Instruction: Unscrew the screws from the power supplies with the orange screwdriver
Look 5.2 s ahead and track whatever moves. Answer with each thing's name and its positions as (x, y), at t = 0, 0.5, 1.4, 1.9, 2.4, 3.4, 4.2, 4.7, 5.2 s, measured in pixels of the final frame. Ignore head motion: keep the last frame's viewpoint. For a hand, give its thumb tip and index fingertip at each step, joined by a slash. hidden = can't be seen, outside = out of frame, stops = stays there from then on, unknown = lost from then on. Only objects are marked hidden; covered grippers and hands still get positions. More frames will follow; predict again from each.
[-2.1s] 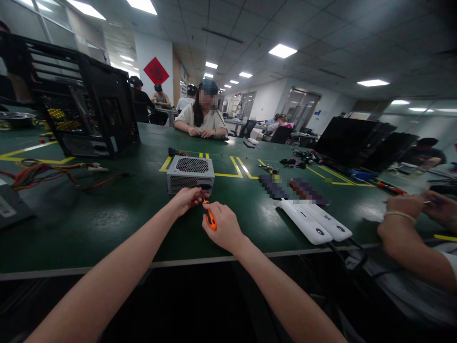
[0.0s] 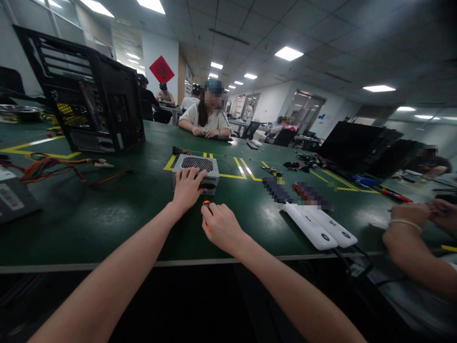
orange screwdriver: (207, 205) (217, 208) (216, 206) (210, 204) (211, 216) stops
left hand: (203, 188)/(207, 172) (203, 187)/(207, 172) (204, 187)/(206, 172) (204, 188)/(206, 172) (199, 193)/(202, 190) (204, 193)/(208, 190) stops
right hand: (205, 218)/(202, 212) (210, 207)/(210, 199) (208, 206)/(211, 197) (216, 215)/(208, 212) (211, 218)/(205, 209) (210, 218)/(205, 210) stops

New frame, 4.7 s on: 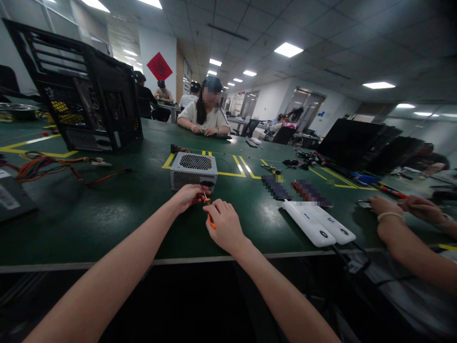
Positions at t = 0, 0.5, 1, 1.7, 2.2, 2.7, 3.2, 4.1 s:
orange screwdriver: (209, 213) (209, 212) (211, 213) (222, 212) (222, 212) (223, 212) (226, 209) (213, 210)
right hand: (209, 216)/(204, 210) (208, 217)/(204, 211) (208, 215)/(206, 206) (220, 214)/(218, 208) (221, 214)/(218, 208) (221, 214)/(218, 207) (221, 209)/(217, 200) (208, 209)/(208, 203)

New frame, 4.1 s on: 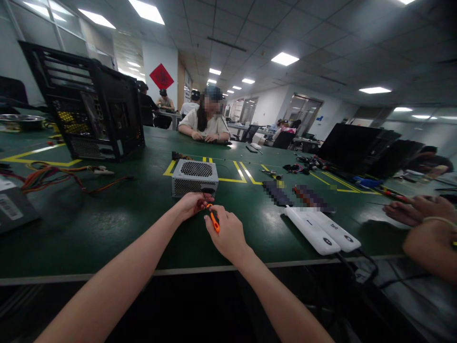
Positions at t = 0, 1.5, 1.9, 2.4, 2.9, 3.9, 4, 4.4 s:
orange screwdriver: (214, 218) (205, 223) (206, 222) (207, 221) (207, 219) (207, 221) (207, 222) (209, 218)
left hand: (206, 199)/(211, 195) (203, 197)/(207, 195) (203, 194)/(207, 195) (206, 195)/(208, 194) (205, 198)/(210, 196) (206, 201)/(213, 193) (206, 201)/(213, 194) (198, 191)/(201, 183)
right hand: (209, 217)/(209, 211) (202, 224)/(201, 215) (202, 224)/(201, 215) (200, 221)/(203, 210) (201, 220)/(202, 209) (206, 222)/(202, 215) (203, 222)/(202, 216) (204, 219)/(205, 209)

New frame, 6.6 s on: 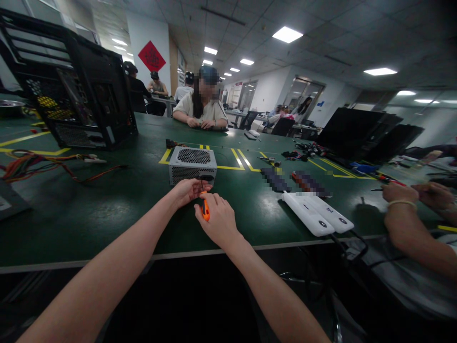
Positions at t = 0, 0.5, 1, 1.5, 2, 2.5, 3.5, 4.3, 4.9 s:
orange screwdriver: (205, 207) (203, 207) (207, 200) (211, 199) (206, 190) (202, 193) (208, 190) (222, 198) (221, 197)
left hand: (201, 182)/(208, 182) (202, 184)/(208, 182) (196, 179)/(198, 163) stops
right hand: (199, 207)/(201, 199) (201, 208)/(200, 197) (209, 206)/(208, 200) (210, 202)/(210, 199) (207, 199)/(203, 191) (194, 202)/(190, 199) (206, 203)/(203, 195) (225, 203)/(219, 199) (224, 201)/(218, 199)

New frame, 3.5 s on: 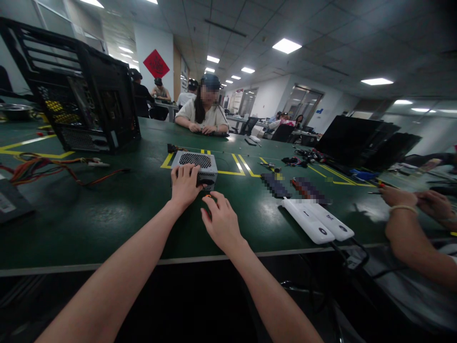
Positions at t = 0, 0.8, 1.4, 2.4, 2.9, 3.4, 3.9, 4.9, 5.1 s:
orange screwdriver: (209, 195) (223, 203) (222, 203) (219, 203) (220, 209) (220, 210) (213, 210) (208, 200) (217, 204)
left hand: (204, 184)/(200, 167) (204, 184)/(200, 167) (204, 183)/(200, 167) (206, 188)/(209, 186) (212, 191)/(215, 187) (211, 190)/(215, 185) (206, 190)/(212, 185) stops
right hand: (207, 209)/(204, 200) (226, 208)/(220, 205) (224, 207)/(219, 204) (220, 208)/(216, 201) (216, 208)/(217, 200) (219, 211)/(217, 205) (211, 209)/(207, 203) (208, 211)/(204, 205) (217, 205)/(210, 197)

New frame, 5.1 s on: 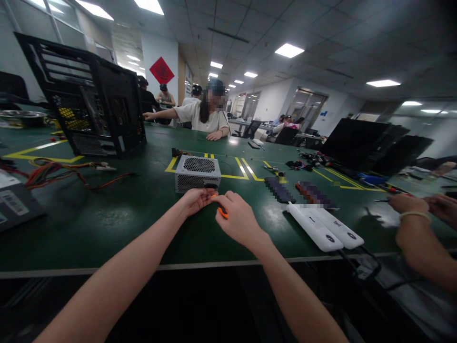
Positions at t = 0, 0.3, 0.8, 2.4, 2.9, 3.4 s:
orange screwdriver: (221, 210) (234, 159) (212, 156) (173, 163) (166, 168) (159, 169)
grey power supply with fan grille: (198, 174) (198, 174) (185, 171) (133, 177) (125, 177) (122, 176)
left hand: (209, 195)/(214, 189) (208, 186)/(214, 188) (184, 184)/(192, 185) (127, 206)/(130, 197) unknown
right hand: (221, 210)/(214, 202) (230, 161)/(226, 158) (210, 152)/(210, 156) (154, 164)/(169, 158) (149, 165)/(163, 161) (145, 165)/(159, 162)

